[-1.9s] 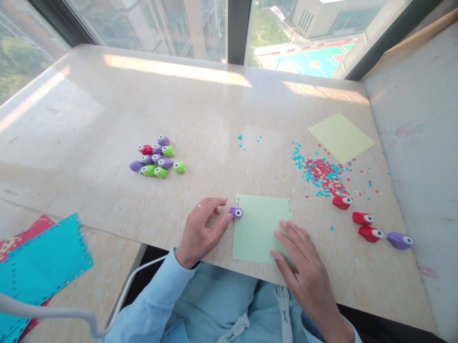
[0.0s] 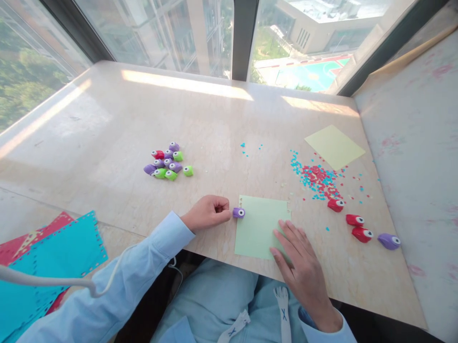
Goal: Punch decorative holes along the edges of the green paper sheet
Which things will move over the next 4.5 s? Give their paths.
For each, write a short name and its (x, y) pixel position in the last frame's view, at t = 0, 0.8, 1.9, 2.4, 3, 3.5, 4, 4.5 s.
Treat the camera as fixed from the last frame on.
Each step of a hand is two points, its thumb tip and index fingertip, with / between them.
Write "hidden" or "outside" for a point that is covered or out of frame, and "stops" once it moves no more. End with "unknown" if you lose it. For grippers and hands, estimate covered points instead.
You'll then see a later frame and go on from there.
purple craft punch: (238, 212) (240, 214) (241, 212) (241, 212) (232, 210) (228, 201) (263, 226) (308, 244)
left hand: (230, 214)/(219, 217) (245, 210)/(223, 216) (246, 211)/(233, 217) (248, 213)/(236, 215) (241, 209)/(226, 209) (232, 211)/(233, 206) (275, 240)/(264, 229) (299, 265)/(310, 255)
right hand: (275, 250)/(273, 232) (275, 250)/(272, 233) (273, 250)/(271, 233) (273, 250)/(270, 232) (273, 250)/(270, 232) (273, 249)/(270, 233) (299, 260)/(293, 239) (312, 260)/(308, 237)

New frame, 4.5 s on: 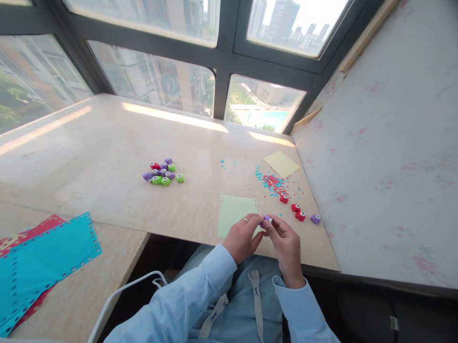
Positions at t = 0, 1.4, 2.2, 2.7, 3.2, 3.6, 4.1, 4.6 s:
purple craft punch: (266, 220) (264, 206) (263, 207) (263, 206) (262, 206) (260, 205) (258, 204) (258, 202)
left hand: (261, 232)/(265, 222) (249, 209)/(248, 200) (248, 210)/(248, 200) (248, 209)/(248, 200) (247, 209)/(248, 199) (248, 209)/(247, 201) (247, 207)/(247, 200) (246, 206)/(247, 200)
right hand: (265, 222)/(265, 215) (266, 208)/(263, 202) (265, 209)/(260, 202) (265, 207)/(260, 202) (263, 208)/(259, 203) (262, 208)/(258, 202) (261, 209)/(259, 201) (261, 207)/(259, 198)

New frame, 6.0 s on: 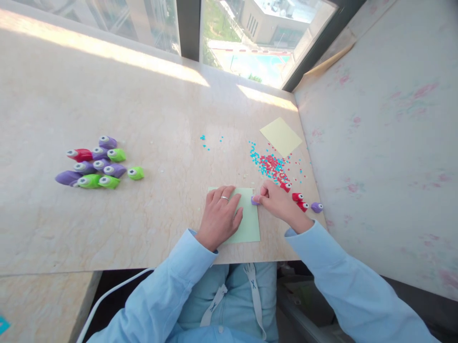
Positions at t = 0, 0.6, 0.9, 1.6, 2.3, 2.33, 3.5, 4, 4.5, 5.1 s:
purple craft punch: (255, 200) (260, 202) (262, 202) (283, 196) stops
green craft punch: (109, 182) (109, 182) (109, 182) (109, 182) (109, 182) (109, 182) (181, 222) (197, 178) (190, 207) (181, 206)
left hand: (242, 208)/(242, 198) (241, 209)/(241, 200) (241, 209)/(241, 200) (241, 211)/(241, 200) (101, 210)/(91, 196) (101, 210)/(90, 195) (183, 225)/(181, 221) (199, 183)/(200, 178) (193, 214)/(190, 209) (183, 212)/(178, 206)
right hand: (255, 197)/(263, 197) (263, 195)/(260, 194) (260, 204)/(257, 195) (262, 219)/(257, 210) (261, 223)/(257, 214) (261, 223)/(257, 215) (261, 224)/(258, 216) stops

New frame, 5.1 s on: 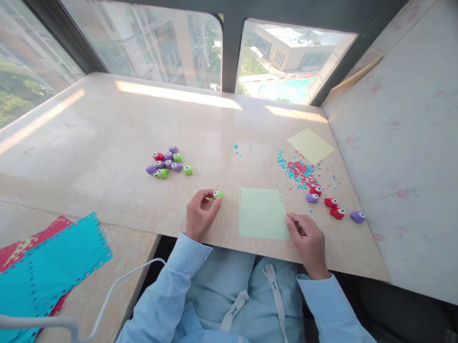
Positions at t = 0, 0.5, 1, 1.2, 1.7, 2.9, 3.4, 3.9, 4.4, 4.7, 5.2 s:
green craft punch: (218, 194) (214, 194) (219, 196) (219, 196) (220, 196) (234, 202) stops
left hand: (220, 198)/(216, 194) (216, 196)/(211, 193) (220, 198)/(217, 196) (221, 198)/(218, 195) (221, 198)/(218, 196) (236, 207)/(235, 200) (236, 208)/(236, 199) (229, 205)/(238, 196) stops
right hand: (290, 220)/(287, 217) (290, 220)/(286, 217) (242, 209)/(238, 201) (237, 204)/(234, 199) (263, 177)/(268, 180) (290, 211)/(287, 202) (280, 208)/(278, 201) (283, 213)/(281, 209) (284, 214)/(282, 208) (284, 214)/(281, 209) (283, 212)/(278, 209)

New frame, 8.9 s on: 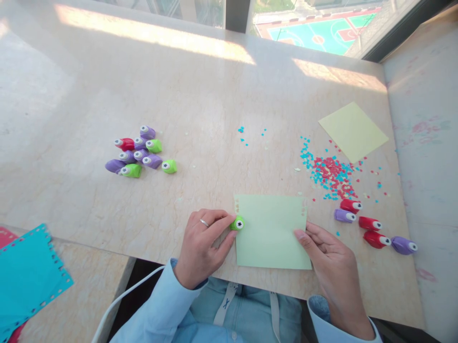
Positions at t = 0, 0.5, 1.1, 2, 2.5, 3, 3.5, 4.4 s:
right hand: (296, 231)/(295, 221) (295, 231)/(294, 221) (303, 236)/(301, 224) (260, 241)/(254, 222) (262, 238)/(254, 221) (262, 238)/(256, 221) (267, 243)/(266, 224) (268, 245)/(263, 230)

